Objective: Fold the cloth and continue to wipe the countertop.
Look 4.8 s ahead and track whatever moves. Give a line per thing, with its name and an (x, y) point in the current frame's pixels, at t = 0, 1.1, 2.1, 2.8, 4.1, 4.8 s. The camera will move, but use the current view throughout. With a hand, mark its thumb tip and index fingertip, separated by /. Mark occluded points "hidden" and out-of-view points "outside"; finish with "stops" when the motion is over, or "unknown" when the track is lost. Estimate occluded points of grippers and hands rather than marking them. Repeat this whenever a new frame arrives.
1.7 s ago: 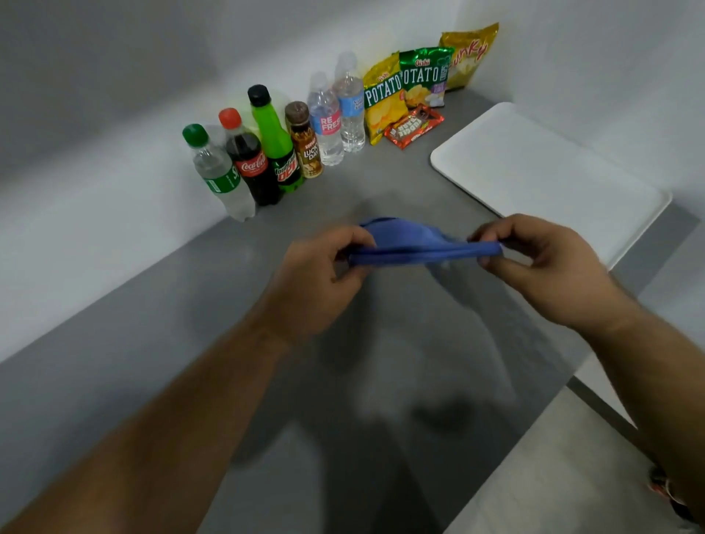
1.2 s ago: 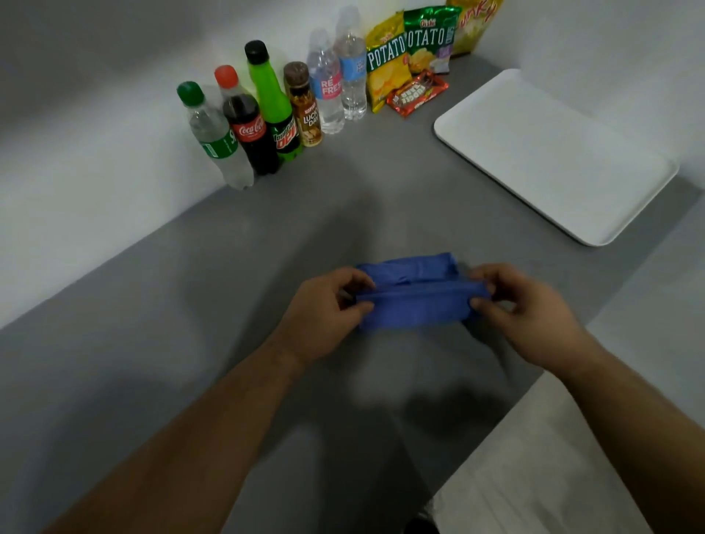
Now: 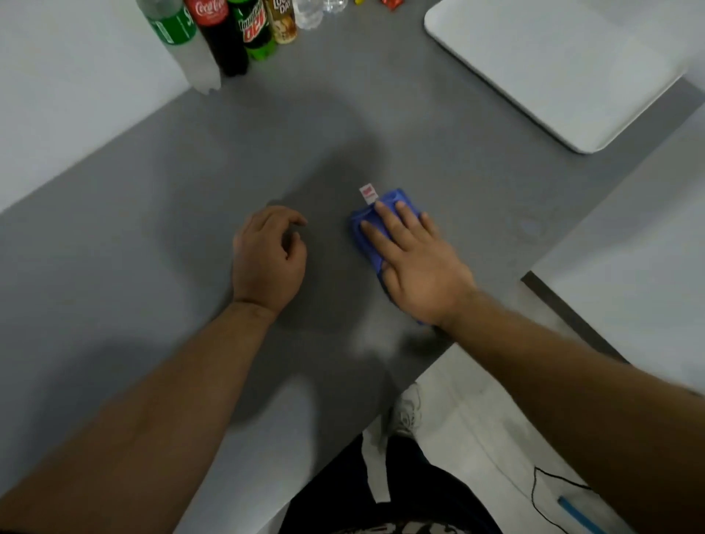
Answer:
blue cloth: (390, 238) (407, 274) (446, 100) (386, 44) (201, 137) (194, 170)
left hand: (290, 238)/(299, 225) (316, 218)/(317, 204) (326, 221)/(317, 206) (236, 164)/(225, 160) (183, 158)/(174, 136) (127, 166)/(133, 148)
right hand: (384, 266)/(371, 222) (409, 304)/(394, 259) (429, 97)/(445, 67) (371, 44)/(378, 16) (206, 165)/(178, 133) (208, 191)/(182, 173)

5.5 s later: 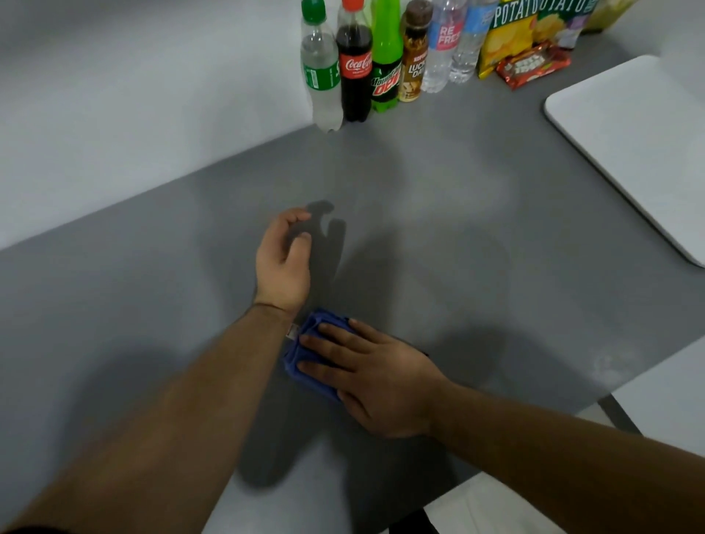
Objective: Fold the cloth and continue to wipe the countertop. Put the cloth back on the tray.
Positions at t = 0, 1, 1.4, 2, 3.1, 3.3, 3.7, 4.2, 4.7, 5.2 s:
blue cloth: (322, 355) (460, 345) (550, 320) (440, 317) (424, 181) (351, 193) (448, 150) (444, 275) (487, 352) (538, 388)
left hand: (303, 238)/(310, 224) (337, 271)/(328, 245) (316, 292)/(304, 270) (319, 294)/(308, 271) (323, 220)/(315, 193) (320, 217)/(315, 189) (320, 219)/(316, 190) (334, 231)/(327, 202) (467, 311)/(464, 282) (526, 327)/(530, 318)
right hand: (338, 388)/(306, 357) (463, 378)/(447, 331) (522, 339)/(532, 294) (434, 353)/(423, 306) (405, 199)/(412, 166) (342, 219)/(332, 187) (436, 156)/(441, 129) (440, 303)/(431, 259) (489, 369)/(487, 325) (571, 401)/(579, 394)

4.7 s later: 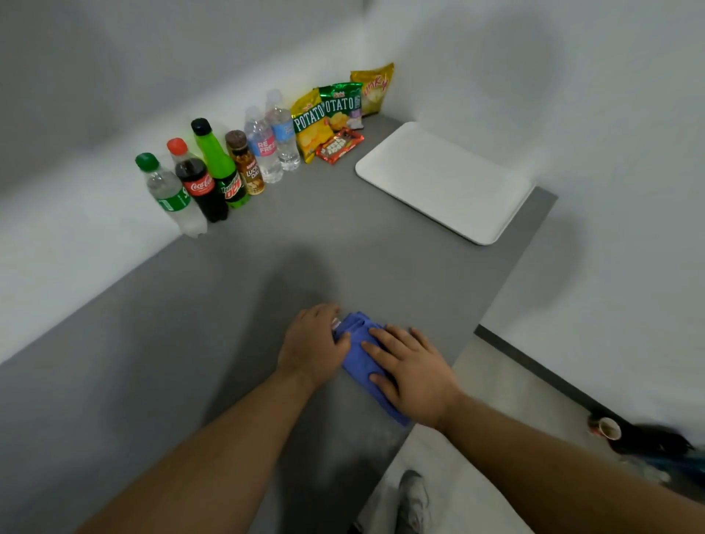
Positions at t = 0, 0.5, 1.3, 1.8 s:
blue cloth: (369, 361) (413, 371) (500, 233) (517, 185)
left hand: (344, 337)/(337, 316) (388, 331)/(391, 323) (456, 226)/(464, 221) (488, 203)/(484, 190)
right hand: (373, 373)/(363, 341) (432, 371)/(441, 363) (529, 233)/(535, 206) (555, 169)/(539, 158)

